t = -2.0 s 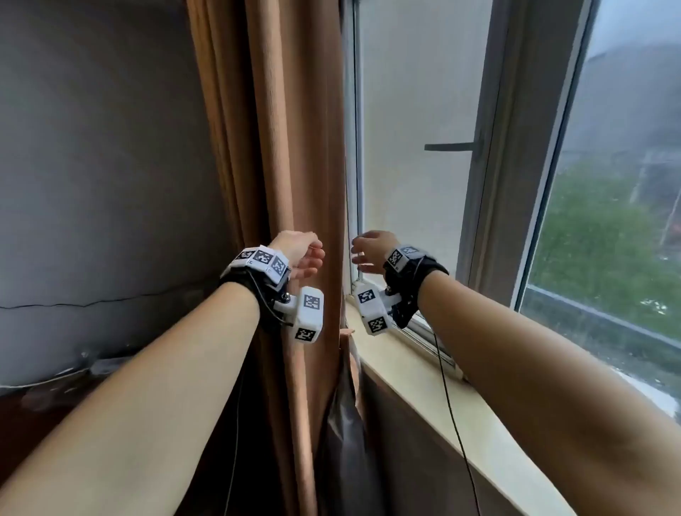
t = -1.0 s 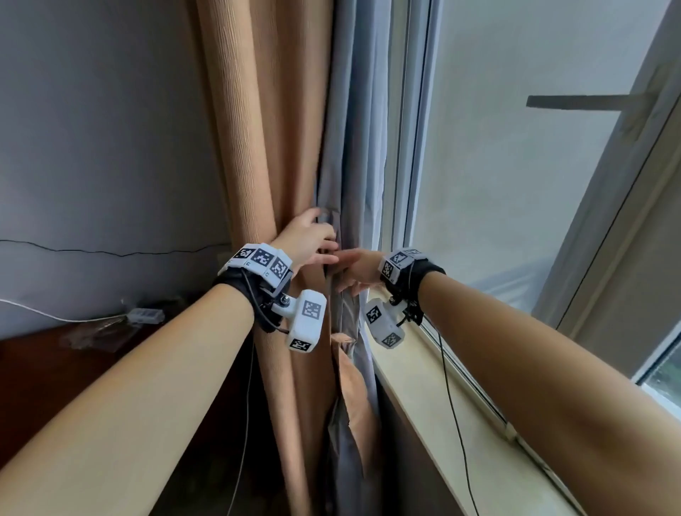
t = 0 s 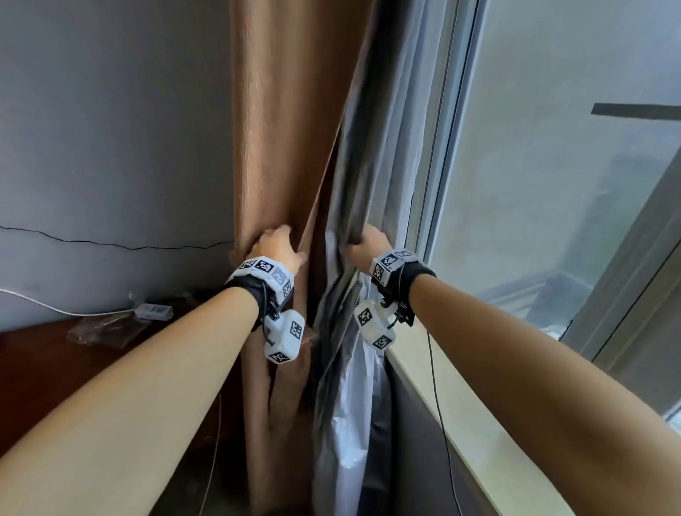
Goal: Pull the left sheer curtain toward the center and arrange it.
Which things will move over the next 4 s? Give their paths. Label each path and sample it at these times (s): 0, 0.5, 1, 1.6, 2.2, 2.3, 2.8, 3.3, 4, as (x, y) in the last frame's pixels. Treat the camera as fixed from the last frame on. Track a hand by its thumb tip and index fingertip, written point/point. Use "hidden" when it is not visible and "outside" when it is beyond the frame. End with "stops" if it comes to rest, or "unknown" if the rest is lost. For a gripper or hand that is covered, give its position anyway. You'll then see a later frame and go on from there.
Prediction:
brown ribbed curtain: (285, 170) (295, 173) (304, 220) stops
grey lining curtain: (347, 218) (364, 219) (356, 226) (350, 256) (337, 269) (330, 269) (321, 266) (315, 262) (307, 260)
left hand: (303, 252)/(289, 240) (351, 267)/(345, 252) (367, 274)/(357, 263) (365, 290)/(352, 287) (411, 325)/(379, 303) (380, 315)/(360, 308) (368, 310)/(342, 297) (323, 297)/(318, 292) (314, 299)/(306, 298)
right hand: (347, 244)/(346, 244) (353, 255)/(349, 253) (370, 269)/(351, 272) (383, 291)/(388, 289) (400, 315)/(381, 311) (408, 310)/(392, 311) (378, 290)/(380, 295) (346, 292)/(361, 263) (352, 284)/(359, 293)

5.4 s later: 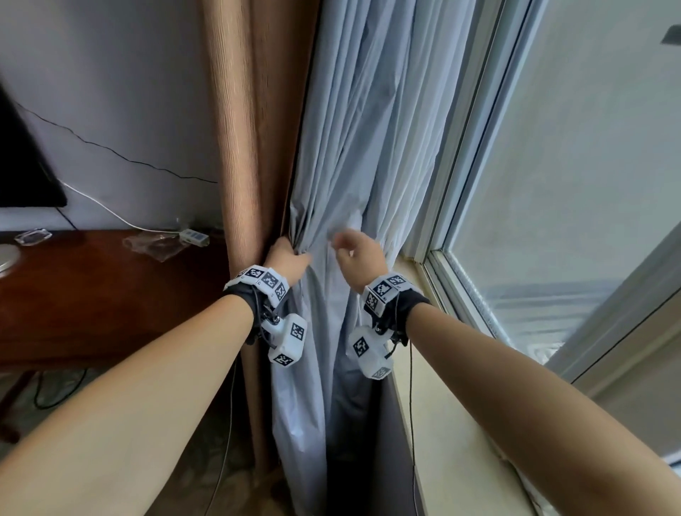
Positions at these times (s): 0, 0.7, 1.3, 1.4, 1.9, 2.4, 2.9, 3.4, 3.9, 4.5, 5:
grey lining curtain: (327, 213) (338, 211) (323, 212) (322, 212) (344, 213) (323, 217) (320, 210) (329, 213) (308, 214) (308, 217) (318, 215)
left hand: (315, 254)/(303, 251) (335, 279)/(312, 235) (298, 258)/(295, 251) (297, 256)/(293, 250) (338, 280)/(326, 257) (308, 262)/(299, 256) (301, 258)/(292, 249) (320, 266)/(312, 252) (297, 263)/(293, 253) (299, 271)/(302, 260) (304, 252)/(296, 248)
right hand: (345, 251)/(334, 248) (327, 256)/(327, 247) (335, 244)/(338, 239) (342, 239)/(341, 240) (347, 255)/(348, 246) (346, 249)/(353, 237) (343, 244)/(341, 248) (338, 253)/(321, 253) (320, 250)/(315, 246) (315, 252)/(310, 238) (342, 245)/(349, 256)

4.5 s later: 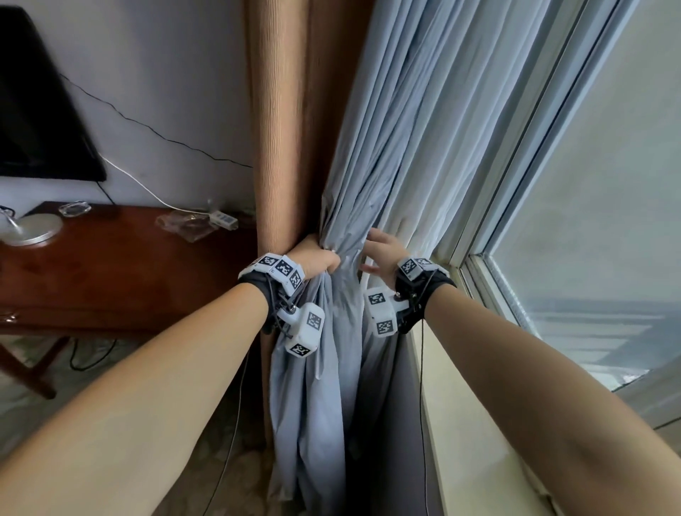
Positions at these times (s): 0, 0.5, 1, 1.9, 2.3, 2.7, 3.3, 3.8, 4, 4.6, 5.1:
grey lining curtain: (348, 213) (358, 211) (369, 215) (323, 213) (345, 208) (367, 215) (349, 207) (357, 203) (357, 206) (349, 200) (368, 207)
left hand: (334, 271)/(337, 259) (340, 250)/(331, 244) (360, 274)/(358, 257) (315, 269)/(322, 259) (323, 239)/(315, 233) (375, 284)/(368, 249) (329, 265)/(332, 257) (339, 228)/(327, 231) (341, 239)/(334, 233) (340, 242)/(338, 231) (378, 250)/(372, 233)
right hand: (350, 250)/(347, 234) (381, 245)/(387, 258) (367, 261)/(353, 263) (327, 235)/(322, 230) (364, 238)/(375, 242) (359, 254)/(363, 251) (352, 260)/(357, 235) (372, 236)/(383, 240) (358, 247)/(360, 247) (357, 234)/(369, 223) (378, 239)/(362, 240)

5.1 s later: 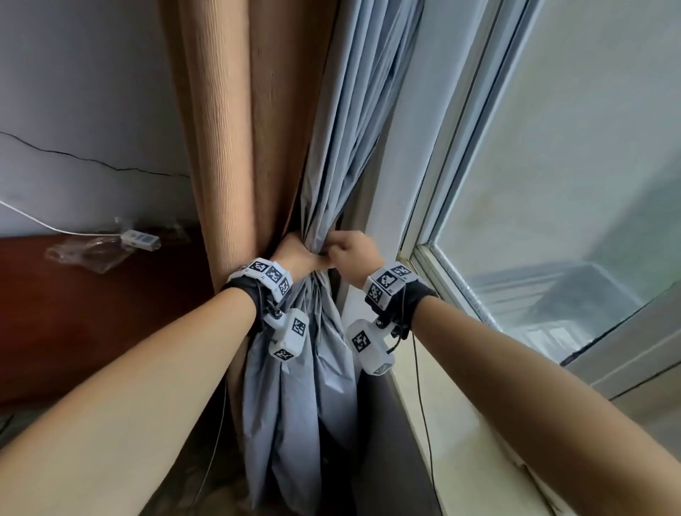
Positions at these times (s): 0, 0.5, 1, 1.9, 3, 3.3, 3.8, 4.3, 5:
grey lining curtain: (320, 218) (339, 231) (340, 230) (333, 228) (335, 229) (317, 229) (309, 228) (309, 228) (316, 225)
white sheer curtain: (400, 181) (403, 203) (381, 209) (367, 209) (367, 211) (357, 210) (350, 209) stops
left hand: (338, 263)/(327, 245) (355, 268)/(343, 260) (367, 290)/(355, 265) (342, 285)/(346, 265) (348, 280)/(346, 262) (327, 261)/(319, 253) (321, 259)/(313, 250) (329, 259)/(313, 253) (333, 265)/(323, 254)
right hand: (337, 253)/(320, 255) (389, 257)/(406, 251) (354, 271)/(339, 273) (339, 272)/(339, 272) (349, 263)/(348, 263) (363, 258)/(355, 251) (344, 258)/(345, 257) (355, 262)/(334, 250) (339, 267)/(339, 259)

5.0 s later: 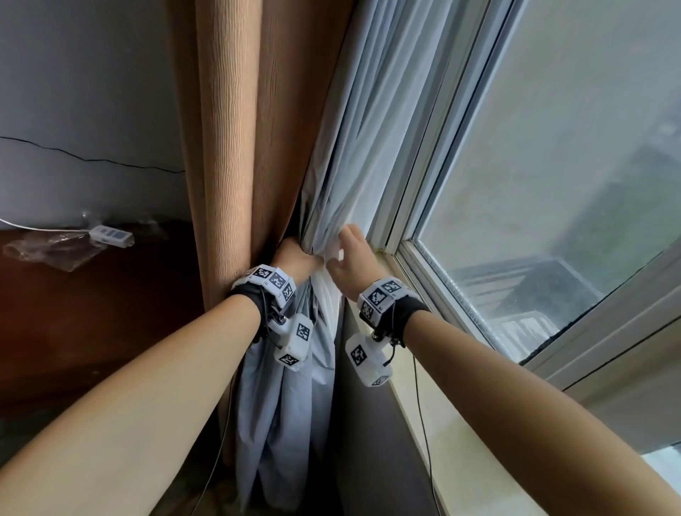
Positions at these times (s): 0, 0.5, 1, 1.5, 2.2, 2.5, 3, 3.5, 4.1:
grey lining curtain: (310, 218) (301, 220) (289, 219) (294, 217) (322, 219) (306, 218) (297, 217) (311, 216) (303, 213)
white sheer curtain: (352, 197) (348, 198) (336, 198) (341, 196) (357, 198) (350, 198) (342, 196) (349, 195) (340, 193)
left hand: (328, 258)/(317, 247) (328, 249)/(308, 242) (305, 257)/(298, 247) (314, 265)/(308, 254) (332, 271)/(327, 256) (326, 258)/(310, 249) (314, 255)/(305, 246) (336, 256)/(326, 250) (318, 255)/(310, 250)
right hand: (335, 258)/(335, 251) (351, 253)/(338, 241) (329, 244)/(322, 242) (325, 259)/(322, 238) (333, 253)/(330, 252) (347, 245)/(334, 241) (336, 244)/(335, 249) (331, 243)/(326, 251) (340, 249)/(338, 251)

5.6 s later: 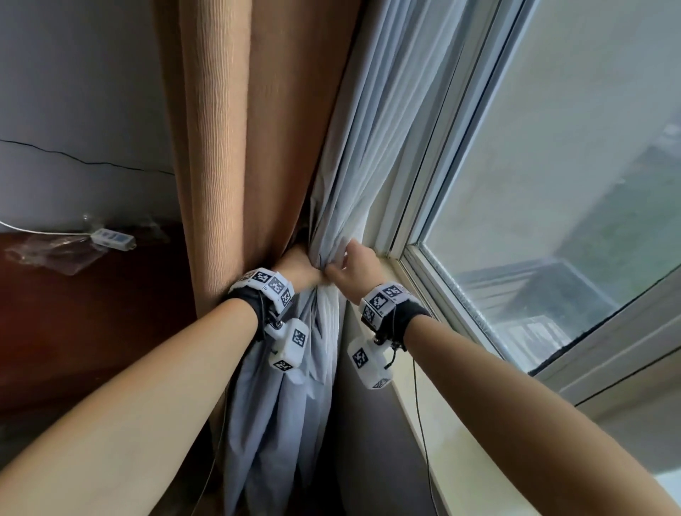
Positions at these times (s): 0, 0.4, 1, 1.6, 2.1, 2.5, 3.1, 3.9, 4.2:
grey lining curtain: (319, 218) (306, 219) (303, 218) (310, 219) (294, 220) (322, 219) (295, 220) (311, 224) (294, 219)
white sheer curtain: (354, 197) (347, 198) (346, 202) (350, 203) (340, 204) (356, 203) (342, 204) (354, 209) (344, 203)
left hand: (341, 277)/(327, 250) (327, 266)/(315, 255) (324, 257)/(309, 250) (334, 270)/(319, 257) (314, 277)/(304, 260) (335, 290)/(326, 266) (317, 281)/(312, 266) (331, 270)/(319, 257) (312, 273)/(304, 259)
right hand: (331, 263)/(337, 259) (353, 257)/(334, 253) (340, 263)/(344, 268) (347, 267)/(328, 268) (328, 267)/(325, 262) (329, 272)/(331, 266) (324, 274)/(325, 265) (348, 263)/(321, 257) (325, 269)/(340, 246)

